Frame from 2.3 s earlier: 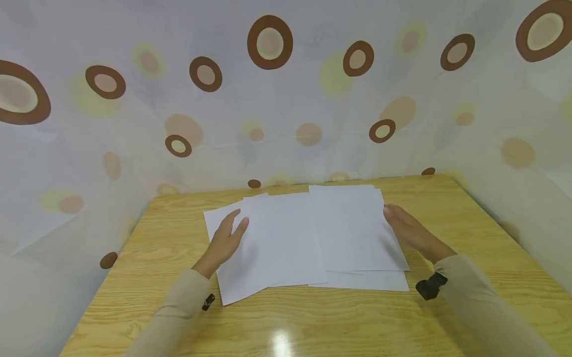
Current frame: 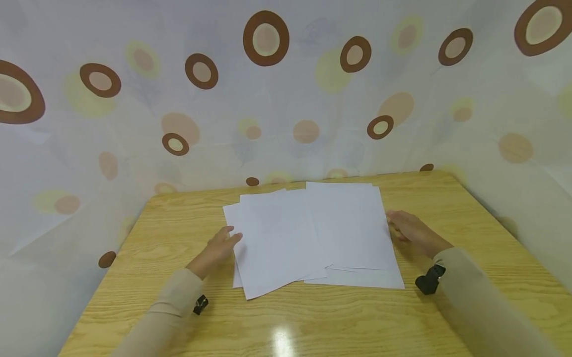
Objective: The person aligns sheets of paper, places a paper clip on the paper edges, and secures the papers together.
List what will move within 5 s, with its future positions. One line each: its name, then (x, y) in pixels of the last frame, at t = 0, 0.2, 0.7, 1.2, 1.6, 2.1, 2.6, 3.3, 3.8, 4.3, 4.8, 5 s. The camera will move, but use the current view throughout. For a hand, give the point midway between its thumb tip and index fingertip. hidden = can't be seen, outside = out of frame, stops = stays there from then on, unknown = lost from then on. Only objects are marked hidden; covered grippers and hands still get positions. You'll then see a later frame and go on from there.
stack of white paper sheets: (312, 236) (312, 236) (313, 235) (315, 234) (316, 234) (315, 233) (318, 234) (317, 237) (316, 238) (321, 238) stops
left hand: (245, 228) (243, 226) (248, 224) (258, 224) (262, 224) (265, 217) (273, 219) (271, 227) (278, 227) (291, 228) stops
right hand: (391, 211) (389, 209) (384, 206) (381, 207) (380, 208) (377, 205) (372, 207) (374, 213) (365, 216) stops

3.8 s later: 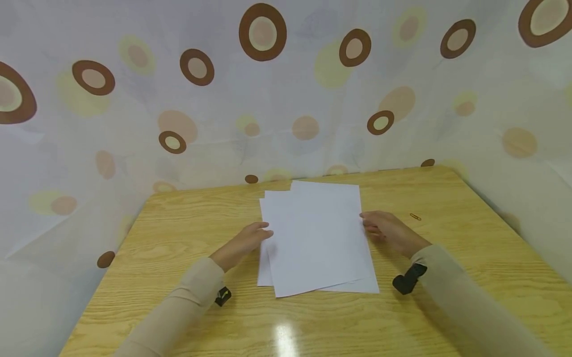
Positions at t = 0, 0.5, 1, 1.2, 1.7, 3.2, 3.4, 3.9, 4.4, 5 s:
stack of white paper sheets: (316, 236) (321, 237) (323, 237) (323, 237) (324, 237) (319, 226) (318, 225) (317, 224) (316, 221) (319, 213)
left hand: (278, 226) (290, 227) (293, 227) (294, 228) (294, 227) (283, 219) (279, 215) (282, 215) (280, 213) (282, 209)
right hand: (366, 214) (361, 214) (362, 214) (362, 213) (365, 216) (358, 215) (358, 214) (358, 213) (357, 212) (363, 197)

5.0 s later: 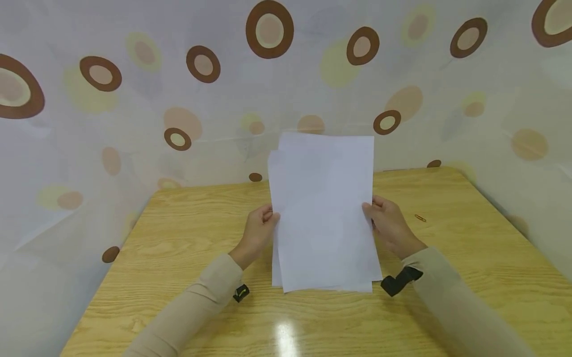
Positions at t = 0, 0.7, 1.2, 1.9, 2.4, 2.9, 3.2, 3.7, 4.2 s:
stack of white paper sheets: (324, 213) (322, 184) (322, 170) (324, 185) (321, 180) (319, 189) (318, 194) (316, 196) (318, 190)
left hand: (285, 208) (280, 194) (279, 189) (287, 206) (283, 199) (283, 200) (283, 199) (280, 188) (282, 188)
right hand: (368, 198) (367, 181) (368, 177) (361, 195) (362, 191) (363, 193) (362, 193) (360, 181) (360, 179)

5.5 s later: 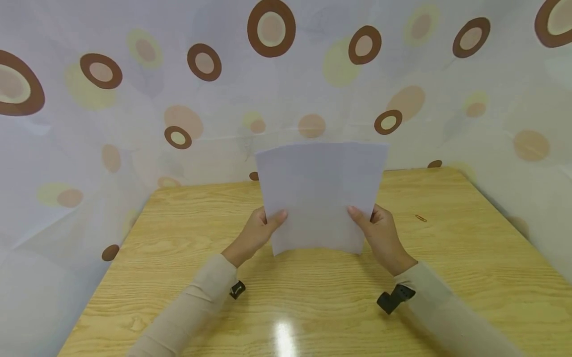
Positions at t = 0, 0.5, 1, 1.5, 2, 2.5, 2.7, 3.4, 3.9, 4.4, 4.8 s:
left hand: (295, 207) (289, 179) (293, 177) (295, 178) stops
right hand: (352, 204) (355, 188) (356, 184) (355, 186) (354, 189) (382, 193) (402, 196) (413, 220) (407, 231) (395, 261) (397, 250)

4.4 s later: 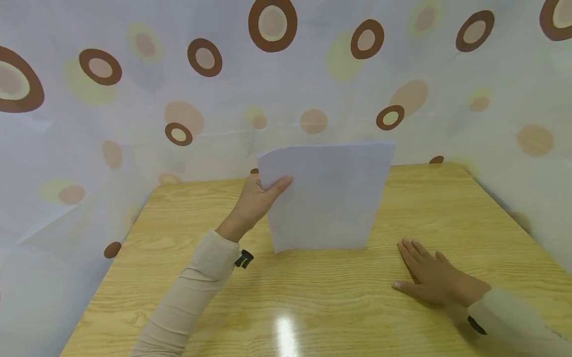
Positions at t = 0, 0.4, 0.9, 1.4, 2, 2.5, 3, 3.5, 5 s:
red paper clip: (425, 214) (425, 214) (401, 248) (399, 250) hidden hidden (399, 229) (396, 212) (372, 170)
right hand: (398, 258) (400, 247) (401, 241) (401, 249) (400, 247) (401, 246) (399, 225) (401, 207) (379, 168)

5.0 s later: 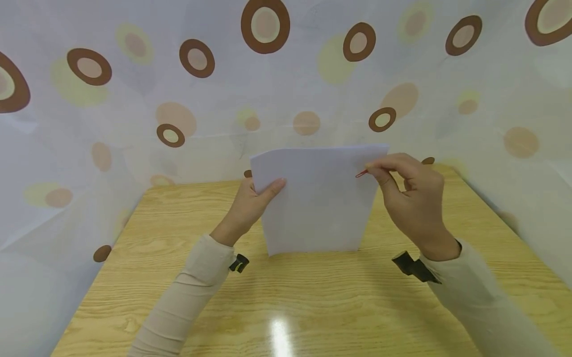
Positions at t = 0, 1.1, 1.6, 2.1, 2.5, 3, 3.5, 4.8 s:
red paper clip: (362, 174) (287, 155) (271, 152) (269, 153) (270, 154) (270, 154) (271, 157) (274, 157)
right hand: (370, 170) (295, 152) (277, 149) (279, 149) (282, 148) (286, 149) (284, 151) (285, 154)

